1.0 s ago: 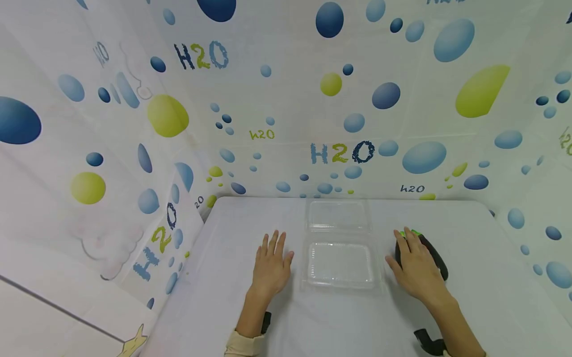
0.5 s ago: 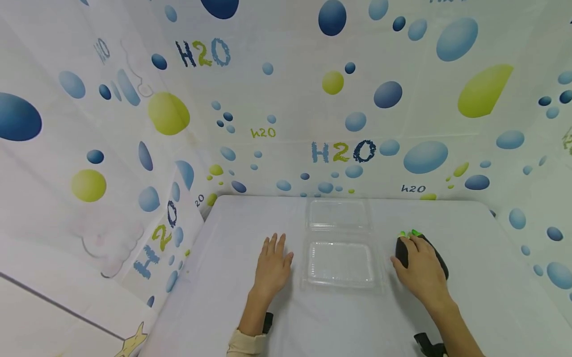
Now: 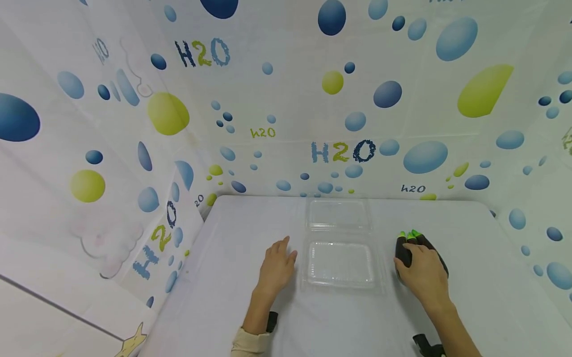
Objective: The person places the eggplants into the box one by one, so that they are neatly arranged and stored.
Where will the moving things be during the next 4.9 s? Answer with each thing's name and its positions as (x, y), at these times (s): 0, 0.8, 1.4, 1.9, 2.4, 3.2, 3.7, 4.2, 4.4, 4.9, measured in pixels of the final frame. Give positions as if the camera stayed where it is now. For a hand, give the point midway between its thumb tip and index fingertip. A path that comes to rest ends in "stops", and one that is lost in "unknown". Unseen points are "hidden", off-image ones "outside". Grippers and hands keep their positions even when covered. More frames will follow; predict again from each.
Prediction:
dark eggplant with green stem: (404, 255) (404, 255) (404, 254) (403, 254) (398, 253) (400, 241) (400, 233) (391, 226) (388, 224) (375, 220)
left hand: (285, 245) (295, 249) stops
right hand: (394, 253) (395, 258) (397, 259) (397, 258) (396, 256) (398, 250) (400, 242) (392, 235) (388, 232) (376, 227)

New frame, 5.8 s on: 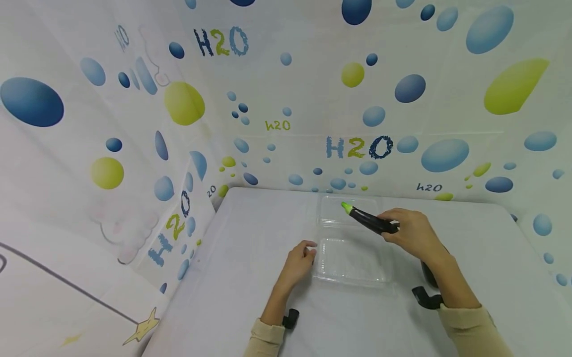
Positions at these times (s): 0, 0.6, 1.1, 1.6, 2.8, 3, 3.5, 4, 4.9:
dark eggplant with green stem: (372, 221) (362, 227) (355, 234) (351, 239) (349, 242) stops
right hand: (374, 226) (366, 231) (358, 237) (356, 241) (352, 244) (352, 242) (352, 241) (352, 240) (363, 231)

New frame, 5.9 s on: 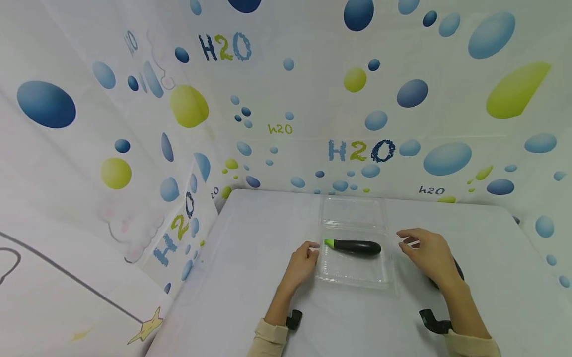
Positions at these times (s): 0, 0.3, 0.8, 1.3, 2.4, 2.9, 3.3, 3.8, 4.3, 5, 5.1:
dark eggplant with green stem: (429, 256) (429, 256) (429, 256) (429, 256) (427, 265) (423, 261) (423, 255) (421, 251) (413, 240) (404, 231) (402, 230)
right hand: (393, 239) (401, 243) (413, 251) (424, 258) (423, 267) (423, 266) (424, 262) (423, 257) (416, 248) (408, 237) (407, 234)

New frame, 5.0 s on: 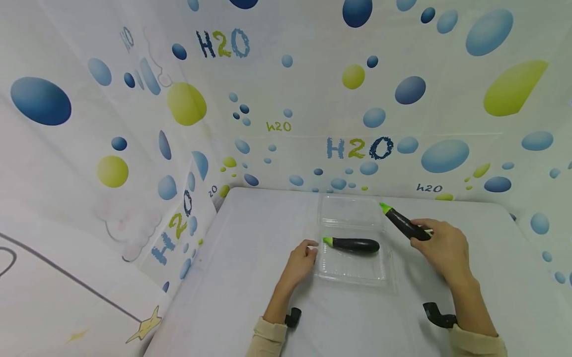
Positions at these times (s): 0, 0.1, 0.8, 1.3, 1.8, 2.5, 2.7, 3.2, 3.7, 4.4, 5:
dark eggplant with green stem: (404, 224) (402, 223) (390, 219) (381, 218) (374, 220) (363, 225) (361, 227) (356, 230) (353, 237) (349, 244) (348, 249)
right hand: (407, 232) (406, 230) (393, 224) (385, 223) (377, 224) (366, 227) (364, 230) (360, 232) (356, 237) (350, 243) (347, 248)

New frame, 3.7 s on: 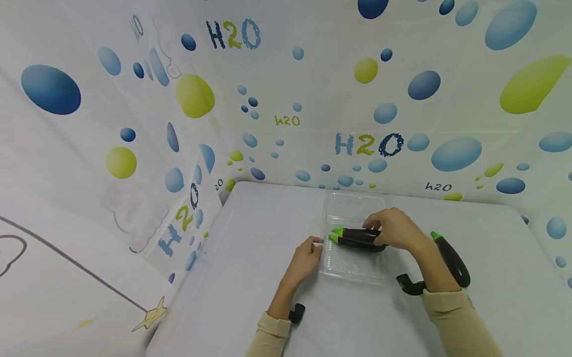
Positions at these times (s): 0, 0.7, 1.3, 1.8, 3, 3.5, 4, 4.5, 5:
dark eggplant with green stem: (360, 235) (356, 242) (354, 246) (354, 249) stops
right hand: (363, 235) (357, 241) (353, 246) (353, 248) (353, 248) (353, 240) (361, 232) (374, 227) (394, 229)

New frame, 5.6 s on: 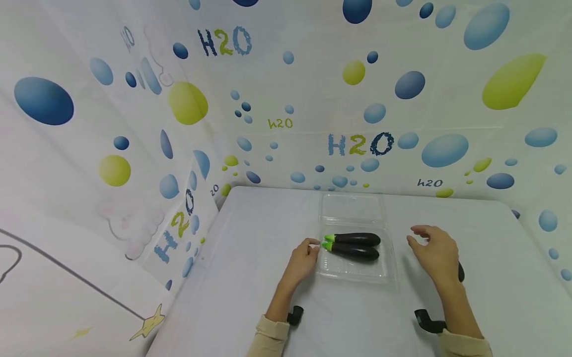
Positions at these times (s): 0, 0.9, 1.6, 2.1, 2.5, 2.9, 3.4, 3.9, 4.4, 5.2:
dark eggplant with green stem: (460, 271) (460, 271) (446, 250) (446, 250) (448, 247) (449, 242) (448, 236) (441, 228) (437, 223) (428, 208)
right hand: (405, 234) (436, 245) (443, 253) (444, 254) (445, 252) (447, 248) (446, 244) (440, 238) (437, 232) (427, 217)

